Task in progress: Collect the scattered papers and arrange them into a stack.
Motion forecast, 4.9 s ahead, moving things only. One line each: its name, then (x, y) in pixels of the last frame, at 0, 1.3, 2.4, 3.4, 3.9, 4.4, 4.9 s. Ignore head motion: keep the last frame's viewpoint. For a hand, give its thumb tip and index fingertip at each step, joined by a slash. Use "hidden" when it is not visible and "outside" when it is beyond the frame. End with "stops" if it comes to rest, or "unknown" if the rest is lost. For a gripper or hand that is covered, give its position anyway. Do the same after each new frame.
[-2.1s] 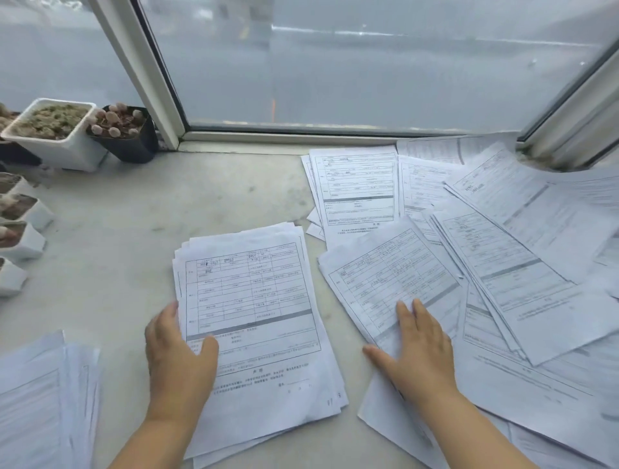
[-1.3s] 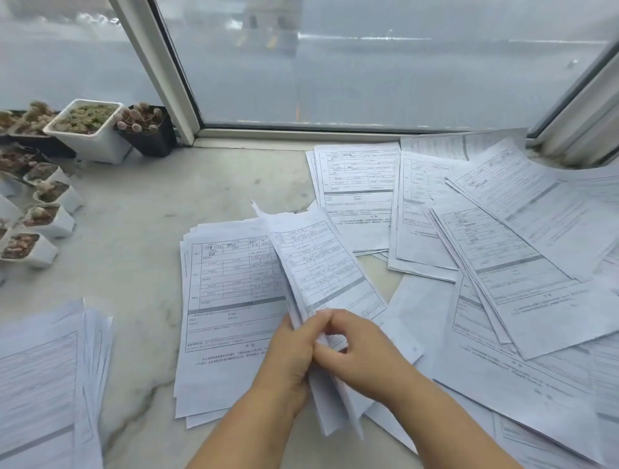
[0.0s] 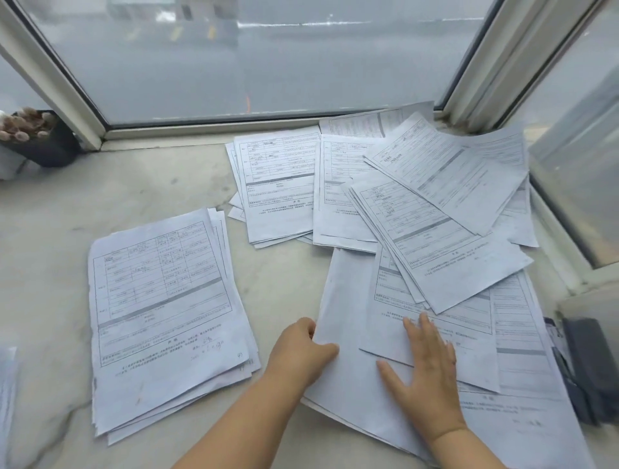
bundle of blank-faced sheets: (358, 358) (166, 304) (166, 304) hidden hidden hidden hidden
small bundle of printed forms: (278, 186) (278, 186) (288, 189) (222, 219) (216, 242) stops
small bundle of printed forms: (340, 193) (340, 193) (349, 164) (187, 298) (165, 300) stops
left hand: (334, 346)/(322, 341) (226, 249)/(220, 236) (259, 232)/(269, 214) (122, 338)/(124, 316) (187, 312)/(169, 274) (399, 283)/(401, 285) (417, 251)/(427, 239)
right hand: (380, 362)/(400, 322) (333, 266)/(355, 220) (365, 212)/(361, 207) (240, 296)/(239, 278) (361, 285)/(374, 259) (416, 308)/(446, 256) (462, 234)/(469, 225)

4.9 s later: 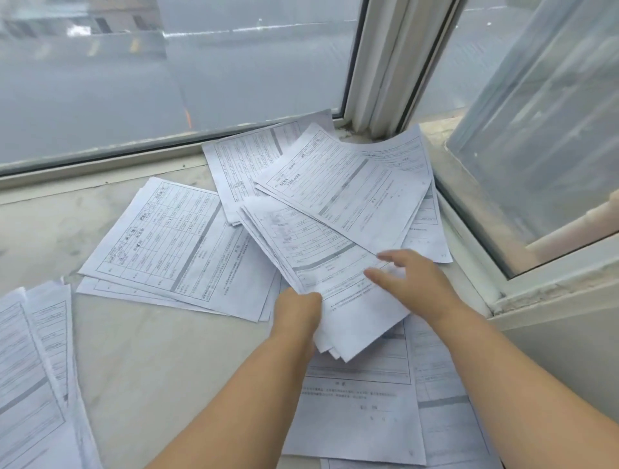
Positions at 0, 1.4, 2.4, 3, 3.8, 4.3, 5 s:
fanned bundle of printed forms: (324, 271) (314, 332) (54, 401) outside stops
small bundle of printed forms: (184, 250) (184, 250) (184, 250) (184, 250) (196, 230) (155, 266) (176, 280)
left hand: (317, 298)/(325, 282) (254, 359)/(266, 339) outside outside (211, 258)/(208, 255) (125, 310)/(132, 290) (131, 322)/(140, 307)
right hand: (362, 270)/(376, 251) (419, 317)/(421, 310) (62, 432)/(70, 381) (238, 367)/(244, 338) (275, 323)/(264, 304) (247, 228)/(261, 180) (245, 216)/(265, 185)

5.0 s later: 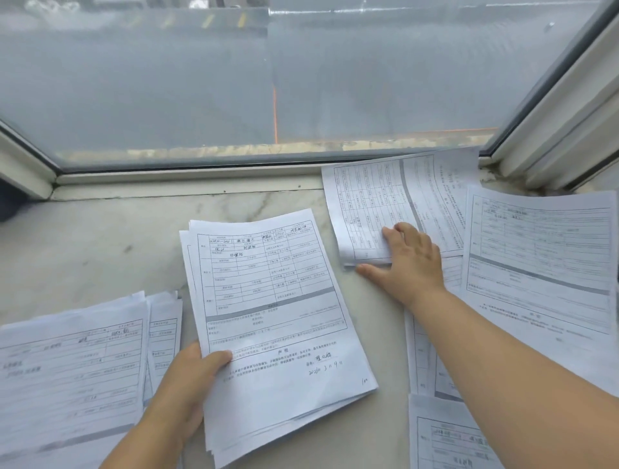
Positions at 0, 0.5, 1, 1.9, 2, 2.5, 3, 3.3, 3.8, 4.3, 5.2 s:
small bundle of printed forms: (276, 319) (277, 318) (276, 319) (292, 340) (291, 342) (275, 366) (268, 355) stops
few printed forms: (401, 203) (402, 192) (283, 333) (296, 349) (295, 352) (229, 361) hidden hidden hidden hidden hidden
loose printed form: (542, 280) (542, 280) (542, 280) (544, 274) (556, 268) (318, 328) (276, 358) stops
thin set of handwritten forms: (450, 440) (450, 440) (450, 440) (450, 440) (450, 440) (450, 440) (450, 440) outside outside (461, 396) (460, 311)
few printed forms: (430, 358) (430, 358) (430, 358) (430, 358) (430, 358) (430, 358) (430, 358) (430, 358) (430, 358) (414, 327) hidden
loose printed form: (454, 256) (454, 256) (454, 256) (454, 256) (454, 256) (454, 256) (454, 256) (454, 256) (454, 256) (454, 256) (452, 210)
left hand: (230, 360)/(239, 343) (228, 355)/(239, 344) (250, 328)/(259, 333) (255, 378)/(261, 359) (255, 378)/(260, 359) (233, 330)/(267, 340) (222, 398)/(193, 352) outside outside (463, 446)/(411, 389) (463, 333)/(450, 314)
right hand: (357, 262)/(383, 228) (418, 237)/(400, 241) (326, 351)/(320, 356) (513, 332)/(540, 306) (550, 343)/(548, 309) (331, 455)/(316, 402) outside outside outside (601, 445)/(604, 427) (538, 292)/(557, 287)

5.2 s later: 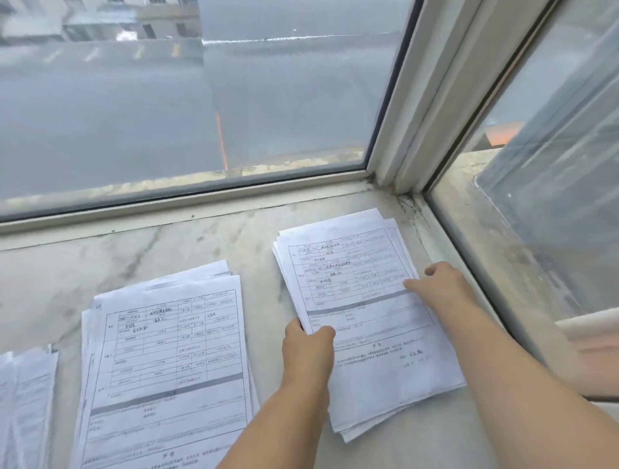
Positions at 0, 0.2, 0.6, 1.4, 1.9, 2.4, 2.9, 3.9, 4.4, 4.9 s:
small bundle of printed forms: (164, 387) (164, 387) (164, 387) (207, 419) outside hidden hidden hidden hidden hidden
thin set of handwritten forms: (366, 309) (372, 325) (264, 341) (227, 388) outside outside outside outside outside outside
loose printed form: (334, 220) (347, 228) hidden hidden hidden hidden hidden hidden hidden hidden
left hand: (332, 333)/(328, 317) (326, 340)/(319, 325) (131, 403)/(128, 356) (104, 457)/(112, 435) outside outside outside outside outside unknown
right hand: (407, 283)/(424, 276) (397, 304)/(400, 305) (287, 329)/(278, 306) (226, 396)/(218, 384) outside outside/(36, 431) outside outside outside outside

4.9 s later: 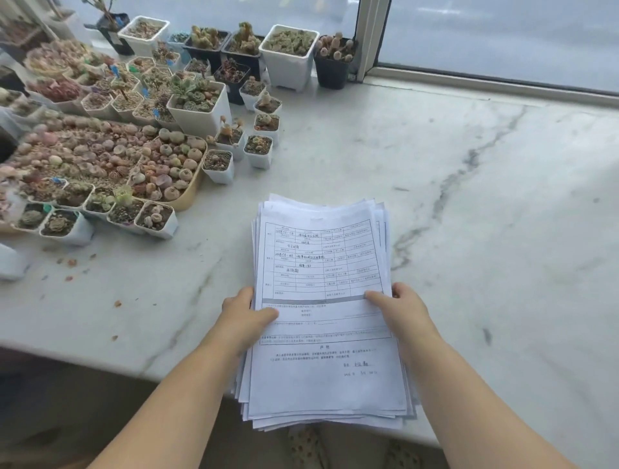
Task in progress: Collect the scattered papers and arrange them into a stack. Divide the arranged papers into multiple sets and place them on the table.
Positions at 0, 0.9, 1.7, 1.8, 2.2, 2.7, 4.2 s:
thick stack of printed forms: (324, 314) (462, 193) (399, 246) (383, 284) (380, 315) (371, 310) (371, 310)
thin set of handwritten forms: (324, 307) (477, 208) (412, 239) (393, 277) (389, 312) (389, 316) (389, 324)
left hand: (276, 311)/(272, 297) (418, 203)/(371, 168) (348, 222)/(342, 211) (337, 257)/(332, 248) (350, 315)/(335, 267) (434, 430)/(422, 393) (410, 388)/(402, 379)
right hand: (365, 294)/(372, 297) (524, 219)/(525, 181) (463, 234)/(455, 217) (440, 271)/(432, 256) (448, 316)/(452, 300) (456, 399)/(467, 351) (442, 396)/(440, 402)

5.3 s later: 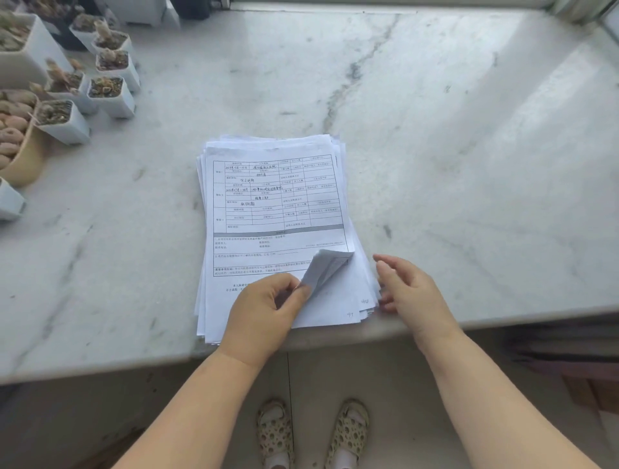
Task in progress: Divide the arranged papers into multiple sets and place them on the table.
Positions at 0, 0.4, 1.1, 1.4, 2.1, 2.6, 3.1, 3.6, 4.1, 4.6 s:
thin set of handwritten forms: (279, 232) (282, 231) (405, 82) (391, 78) (375, 80) stops
left hand: (307, 288)/(299, 303) (318, 296)/(315, 305) (311, 244)/(300, 235) (313, 247)/(302, 234) (313, 258)/(303, 242) (348, 331)/(346, 297) (333, 310)/(335, 304) (325, 300)/(326, 293) (309, 284)/(312, 284) (320, 302)/(316, 289)
right hand: (379, 263)/(372, 255) (345, 282)/(343, 289) (457, 140)/(445, 128) (445, 122)/(432, 113) (359, 276)/(359, 256) (361, 302)/(354, 248) (361, 297)/(353, 250) (345, 284)/(354, 241) (347, 280)/(351, 247) (360, 266)/(349, 249)

